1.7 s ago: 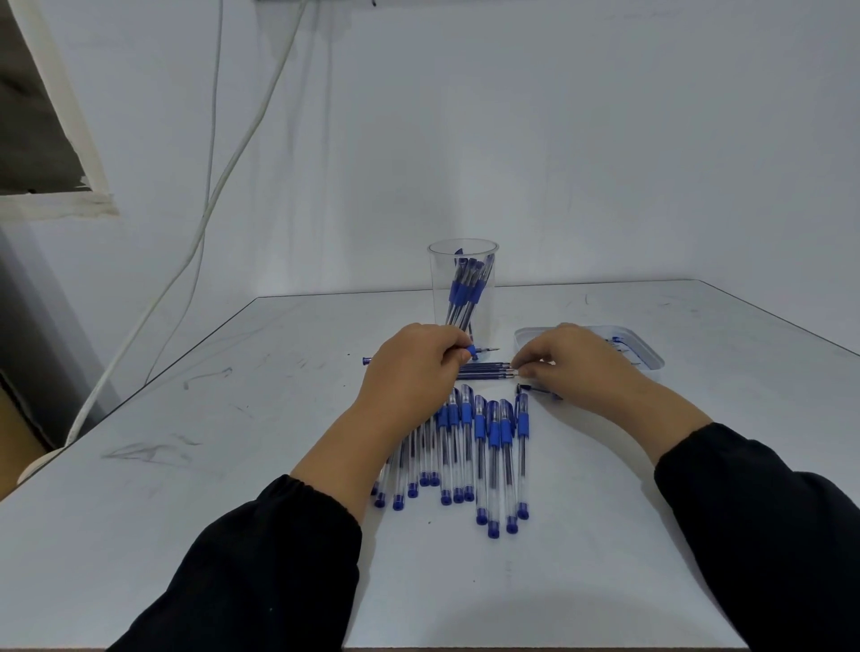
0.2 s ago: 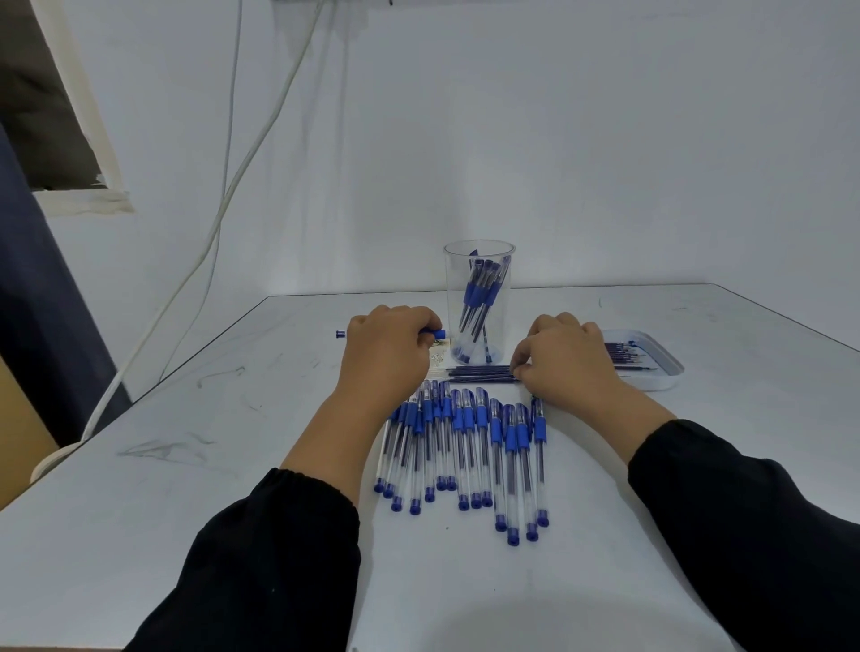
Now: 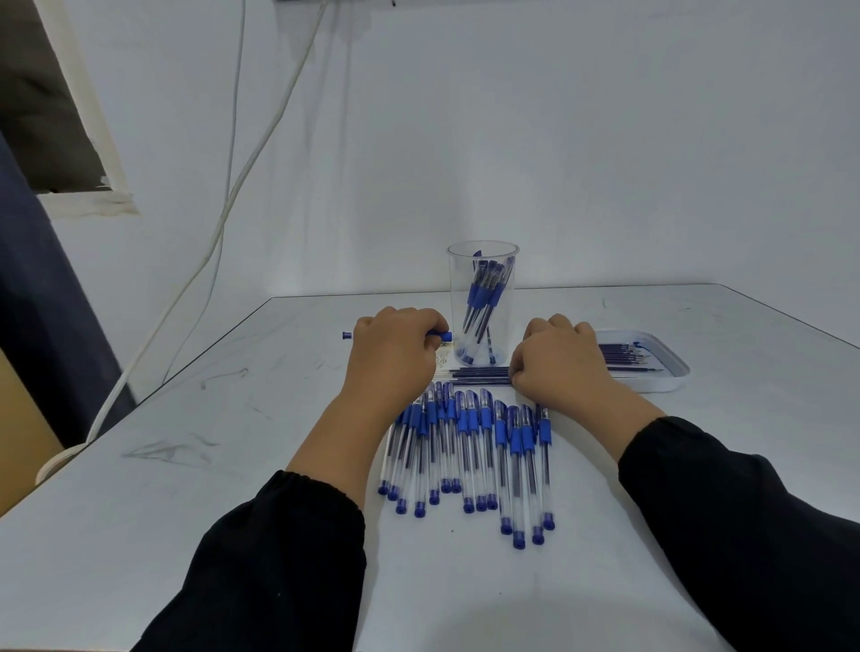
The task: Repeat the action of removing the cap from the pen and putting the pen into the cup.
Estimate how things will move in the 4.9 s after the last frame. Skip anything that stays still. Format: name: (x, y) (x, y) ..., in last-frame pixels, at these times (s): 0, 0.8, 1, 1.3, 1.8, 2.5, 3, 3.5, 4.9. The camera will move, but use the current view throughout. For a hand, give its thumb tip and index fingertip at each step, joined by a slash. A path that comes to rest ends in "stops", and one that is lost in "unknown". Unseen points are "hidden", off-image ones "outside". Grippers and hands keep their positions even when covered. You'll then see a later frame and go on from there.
clear pen with blue grip: (396, 336) (420, 346) (431, 352) (436, 356) (431, 352) (434, 352) (406, 340) (434, 342) (433, 341)
thin blue ink refill: hidden (606, 368) (608, 367) (608, 366) (550, 335) (533, 346) (502, 328) (462, 341) (450, 341)
left hand: (429, 325)/(445, 321) (454, 335)/(471, 332) (466, 344)/(483, 338) (469, 349)/(485, 342) (470, 338)/(479, 330) (472, 338)/(481, 330) (437, 324)/(452, 319) (471, 332)/(482, 321) (468, 329)/(477, 318)
right hand: (514, 363)/(509, 365) (586, 361)/(581, 360) (599, 367)/(588, 365) (601, 361)/(589, 363) (539, 323)/(528, 329) (518, 332)/(507, 335) (553, 323)/(545, 323) (514, 329)/(507, 342) (509, 333)/(510, 327)

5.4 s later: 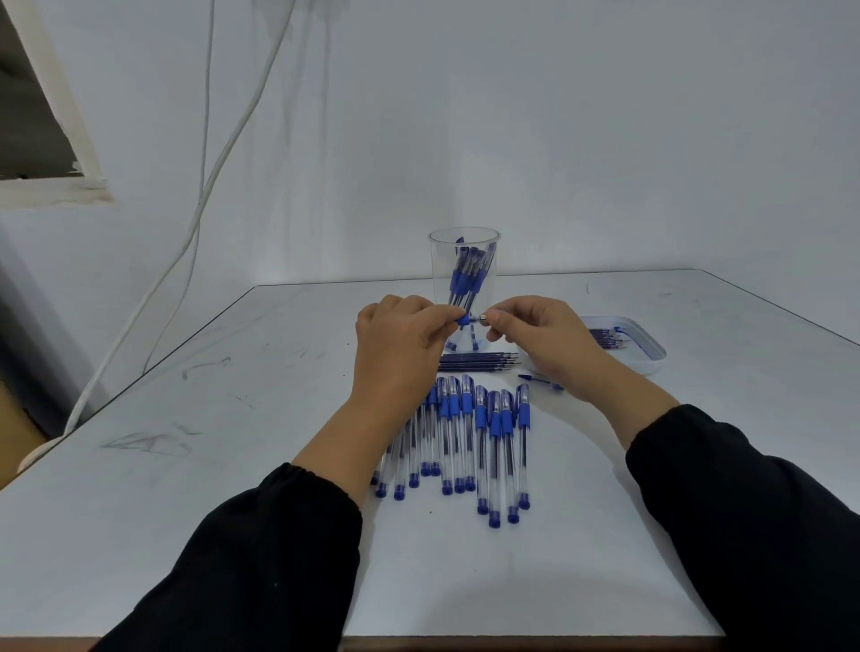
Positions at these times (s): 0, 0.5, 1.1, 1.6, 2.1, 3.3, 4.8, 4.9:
clear pen cap with blue clip: (542, 382) (542, 382) (542, 382) (542, 382) (542, 382) (516, 335) (487, 330) (489, 312)
left hand: (450, 320)/(459, 307) (450, 323)/(459, 308) (452, 324)/(461, 311) (459, 329)/(468, 314) (462, 328)/(469, 314) (451, 336)/(460, 326) (475, 330)/(475, 322) (474, 320)/(474, 307)
right hand: (487, 309)/(479, 321) (485, 314)/(481, 318) (485, 320)/(483, 312) (484, 318)/(482, 311) (489, 309)/(486, 332) (520, 338)/(516, 335) (491, 334)/(487, 324) (498, 311)/(496, 299)

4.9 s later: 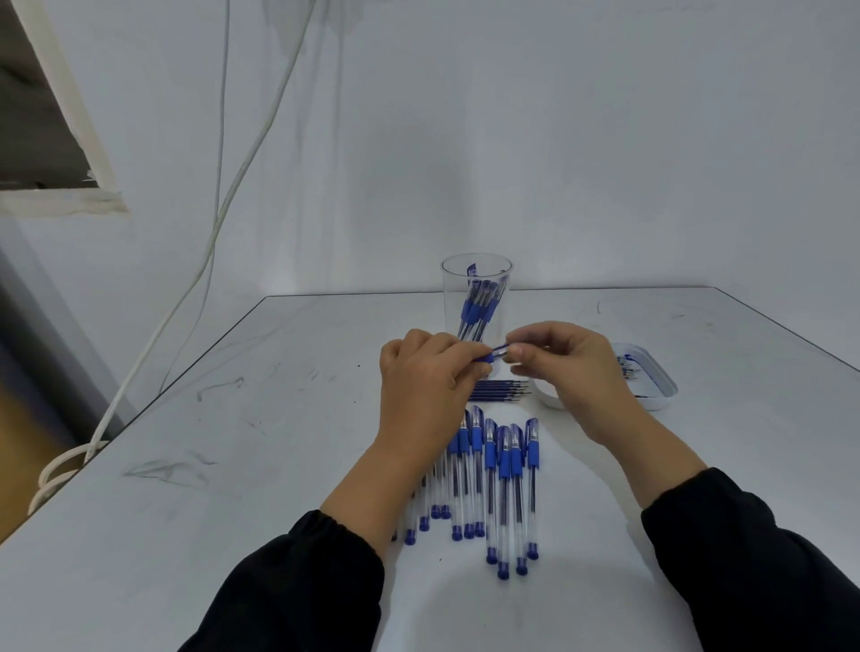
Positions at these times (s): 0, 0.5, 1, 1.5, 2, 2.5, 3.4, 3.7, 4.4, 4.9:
clear pen with blue grip: (441, 363) (524, 224) (473, 317) hidden hidden hidden hidden hidden hidden hidden
clear pen with blue grip: (532, 487) (532, 487) (532, 487) (532, 487) (532, 487) (534, 509) (446, 401) (444, 400) (418, 405) (423, 404)
clear pen cap with blue clip: (500, 352) (568, 194) (478, 272) hidden hidden hidden hidden hidden hidden hidden
clear pen cap with blue clip: (532, 436) (532, 436) (532, 436) (532, 436) (532, 436) (523, 420) (505, 390) (506, 389) (539, 390) (521, 420)
left hand: (485, 360)/(485, 345) (494, 318)/(437, 274) (486, 313)/(445, 277) (515, 386)/(499, 374) (560, 447)/(527, 432) (539, 438)/(518, 430) (506, 386)/(508, 376) (509, 386)/(509, 393) (478, 374)/(483, 357) (477, 379)/(489, 357)
right hand: (509, 351)/(508, 341) (574, 196)/(575, 179) (472, 252)/(470, 261) (531, 304)/(524, 308) (541, 356)/(533, 358) (547, 356)/(540, 356) (511, 393)/(515, 383) (512, 396)/(509, 385) (542, 391)/(535, 380) (526, 413)/(525, 408)

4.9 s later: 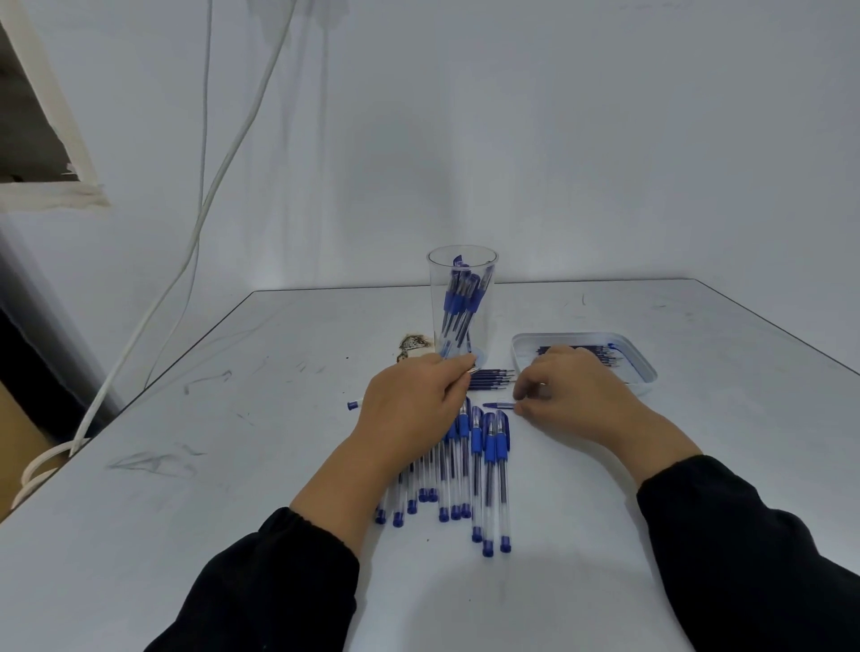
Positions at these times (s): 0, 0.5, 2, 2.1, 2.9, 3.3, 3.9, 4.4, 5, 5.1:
clear pen with blue grip: (410, 390) (424, 386) (430, 383) (429, 383) (424, 383) (417, 381) (418, 383) (419, 380) (411, 368) (401, 365)
thin blue ink refill: hidden hidden hidden hidden hidden hidden hidden (438, 378) (455, 368) (466, 365)
small silver pen tip: hidden (485, 386) (492, 376) (492, 376) (499, 373) (512, 402) stops
left hand: (463, 366)/(475, 345) (467, 382)/(477, 368) (475, 374)/(477, 364) (475, 373)/(477, 364) (472, 370)/(476, 361) (464, 366)/(467, 356) (466, 368)/(468, 358) (456, 370)/(467, 354) (443, 363)/(458, 350) (433, 359)/(448, 348)
right hand: (512, 400)/(511, 395) (504, 370)/(503, 374) (494, 378)/(490, 375) (495, 384)/(493, 373) (500, 381)/(499, 368) (517, 393)/(497, 398) (512, 400)/(495, 393) (510, 369)/(496, 358) (505, 367)/(502, 365) (517, 361)/(512, 361)

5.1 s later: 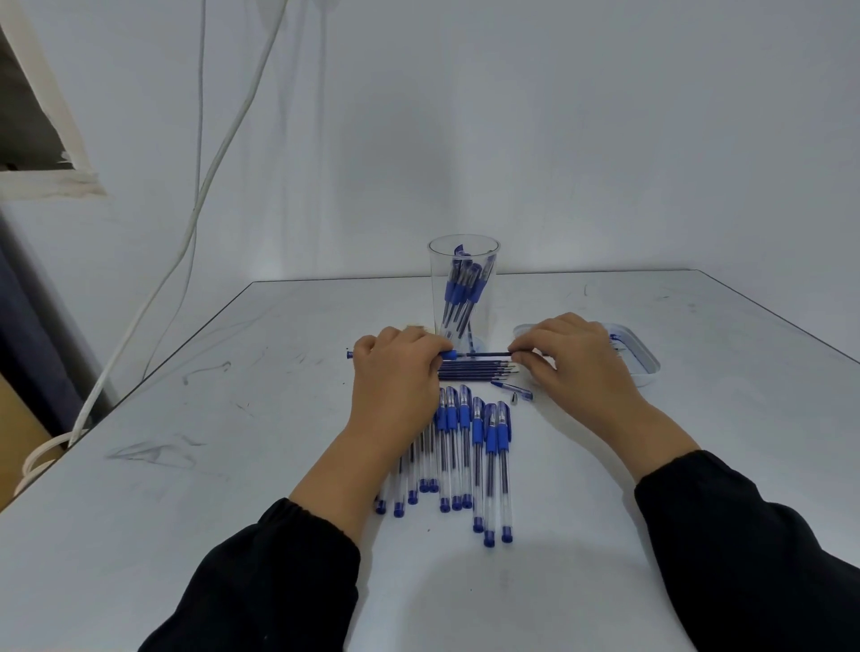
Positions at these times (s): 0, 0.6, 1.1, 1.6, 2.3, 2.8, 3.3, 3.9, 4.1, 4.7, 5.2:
clear pen with blue grip: (402, 355) (373, 348) (378, 347) (406, 358) (413, 362) (408, 356) (407, 357) (410, 358) (400, 353) (400, 353) (416, 359)
thin blue ink refill: hidden hidden hidden hidden (580, 368) (534, 344) (518, 347) (504, 352) (499, 348) (476, 347) (438, 358)
left hand: (434, 349)/(449, 338) (397, 340)/(416, 326) (403, 343)/(421, 328) (434, 350)/(451, 338) (442, 353)/(459, 340) (440, 345)/(455, 332) (440, 344)/(451, 331) (442, 347)/(453, 334) (429, 344)/(444, 331) (429, 343)/(444, 331) (448, 351)/(462, 339)
right hand: (519, 352)/(514, 352) (509, 336)/(501, 338) (500, 345)/(492, 341) (546, 333)/(538, 334) (577, 361)/(571, 362) (532, 332)/(525, 339) (519, 334)/(510, 340) (500, 341)/(490, 343) (523, 309)/(507, 308) (516, 340)/(512, 351) (489, 350)/(482, 363)

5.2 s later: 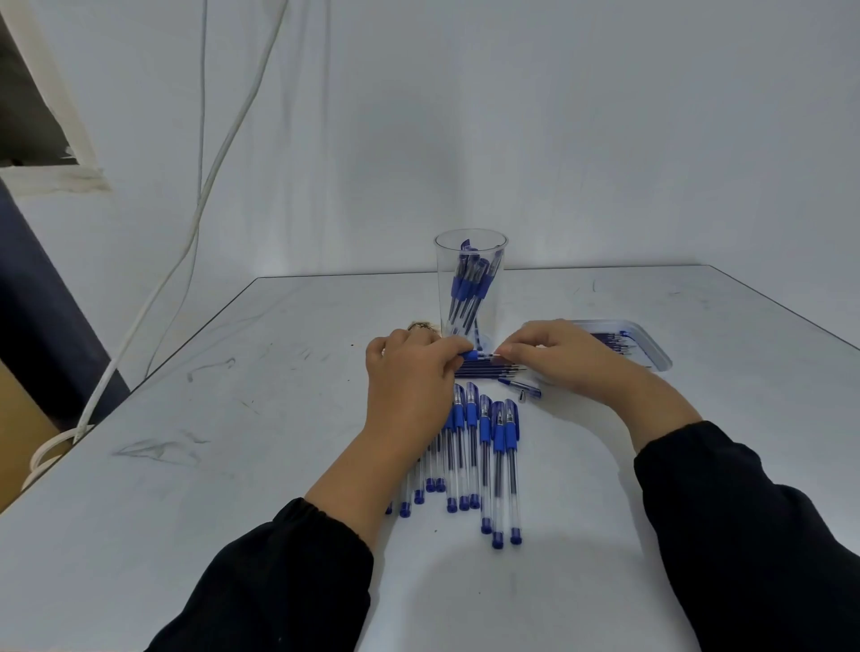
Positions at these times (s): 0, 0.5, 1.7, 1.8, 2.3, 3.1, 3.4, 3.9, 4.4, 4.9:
clear pen cap with blue clip: (521, 387) (521, 387) (521, 387) (521, 387) (521, 387) (521, 387) (521, 387) (521, 387) (520, 386) (500, 358)
small silver pen tip: (523, 395) hidden (496, 348) (495, 347) (489, 346) (489, 344) (489, 345) (489, 345) (479, 345) hidden
right hand: (497, 347)/(490, 361) (511, 381)/(505, 378) (493, 334)/(488, 352) (492, 326)/(489, 358) (486, 336)/(483, 354) (486, 337)/(487, 362) (487, 331)/(490, 366) (491, 331)/(490, 352) (514, 391)/(515, 381) (510, 356)/(500, 351)

